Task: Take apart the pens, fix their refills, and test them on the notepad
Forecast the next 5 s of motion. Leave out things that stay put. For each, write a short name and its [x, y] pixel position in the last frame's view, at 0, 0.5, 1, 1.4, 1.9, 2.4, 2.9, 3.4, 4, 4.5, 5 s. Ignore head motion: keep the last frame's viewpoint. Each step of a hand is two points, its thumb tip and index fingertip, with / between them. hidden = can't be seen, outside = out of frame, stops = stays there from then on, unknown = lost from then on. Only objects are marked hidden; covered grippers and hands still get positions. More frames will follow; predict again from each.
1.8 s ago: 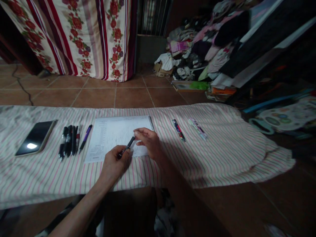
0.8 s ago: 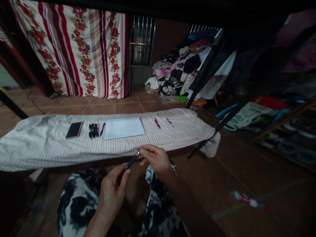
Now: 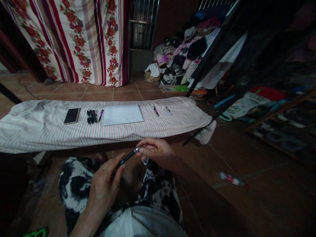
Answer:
black pen with silver tip: [124, 160] [127, 160] [129, 162] [131, 164] [128, 163] [126, 159] [126, 146] [128, 123] [128, 114] stops
left hand: [122, 165]/[124, 156] [123, 168]/[126, 156] [124, 172]/[129, 159] [126, 174]/[131, 160] [126, 170]/[129, 161] [126, 164]/[129, 156] [126, 150]/[128, 145] [129, 124]/[130, 122] [128, 116]/[130, 115] stops
right hand: [138, 150]/[137, 149] [141, 152]/[138, 152] [142, 154]/[144, 158] [142, 154]/[153, 163] [140, 147]/[145, 160] [136, 146]/[136, 150] [134, 135]/[131, 137] [134, 113]/[134, 111] [133, 107]/[133, 108] stops

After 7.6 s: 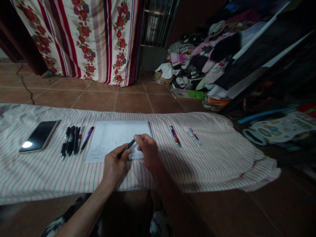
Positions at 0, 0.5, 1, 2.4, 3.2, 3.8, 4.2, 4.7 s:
left hand: [130, 150]/[130, 144] [132, 149]/[132, 145] [133, 149]/[134, 145] [136, 148]/[135, 144] [136, 148]/[136, 147] [137, 147]/[136, 147] [136, 147]/[136, 146] [133, 147]/[133, 145]
right hand: [134, 136]/[136, 140] [137, 134]/[134, 134] [138, 135]/[135, 135] [141, 133]/[136, 134] [141, 135]/[138, 133] stops

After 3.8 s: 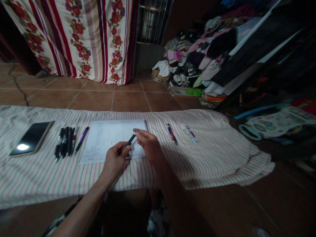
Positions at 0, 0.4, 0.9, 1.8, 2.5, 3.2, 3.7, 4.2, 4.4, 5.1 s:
black pen with silver tip: [127, 144] [127, 144] [127, 144] [127, 143] [130, 143] [129, 143] [129, 145] [129, 144] [127, 142] [130, 152]
left hand: [132, 147]/[132, 146] [131, 147]/[131, 146] [128, 146]/[129, 144] [130, 146]/[131, 143] [135, 146]/[136, 147] [133, 146]/[134, 146] [134, 147]/[135, 148] [132, 148]/[133, 146] [131, 144]/[131, 147] [132, 146]/[131, 155]
right hand: [136, 133]/[133, 130] [136, 133]/[133, 131] [136, 133]/[133, 131] [131, 137]/[135, 132] [133, 137]/[133, 130] [133, 135]/[134, 131] [136, 132]/[133, 130] [136, 132]/[133, 130] [138, 134]/[136, 126] [130, 145]/[123, 140]

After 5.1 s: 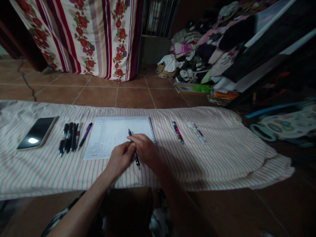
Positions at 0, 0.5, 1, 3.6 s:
black pen with silver tip: [134, 149] [135, 139] [162, 123] [156, 125]
left hand: [136, 144]/[135, 152] [135, 134]/[141, 149] [140, 140]/[144, 141] [142, 152]/[147, 148]
right hand: [134, 142]/[126, 138] [139, 137]/[134, 127] [153, 122]/[150, 120] [151, 123]/[149, 122]

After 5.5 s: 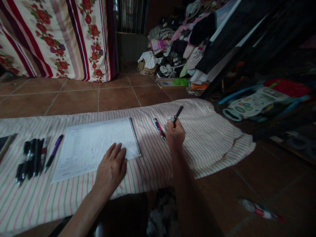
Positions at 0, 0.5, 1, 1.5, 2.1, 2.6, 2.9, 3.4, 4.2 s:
black pen with silver tip: [176, 117] [168, 123] [162, 128] stops
purple pen with black grip: [54, 153] [54, 153] [54, 153] [54, 153] [54, 153] [54, 153] [54, 153] [52, 150] [90, 134]
left hand: [125, 159]/[125, 149] [125, 159]/[125, 149] [125, 159]/[125, 149] [124, 159]/[125, 149] [118, 156]/[120, 150] [63, 155]/[66, 150] [53, 160]/[59, 154] [50, 158]/[57, 154] [98, 141]/[95, 136]
right hand: [171, 121]/[172, 118] [168, 130]/[171, 122] [166, 131]/[164, 128] [165, 130]/[164, 128] [129, 132]/[126, 128] [120, 134]/[117, 131] [118, 133]/[115, 130] [119, 132]/[115, 130] [113, 136]/[110, 135]

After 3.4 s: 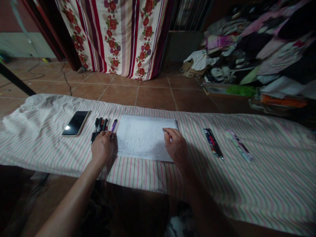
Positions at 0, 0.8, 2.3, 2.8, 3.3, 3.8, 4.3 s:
purple pen with black grip: [112, 130] [146, 127] [160, 139] [157, 139] [158, 140] stops
left hand: [112, 136]/[114, 135] [152, 136]/[150, 130] [161, 143]/[161, 138] [156, 144]/[161, 139] [161, 144]/[164, 142] [159, 143]/[161, 144] [157, 144]/[159, 142]
right hand: [167, 133]/[162, 130] [162, 135]/[157, 133] [171, 133]/[168, 130] [168, 132]/[165, 134] [168, 133]/[167, 137] [167, 133]/[163, 135] [165, 133]/[164, 137]

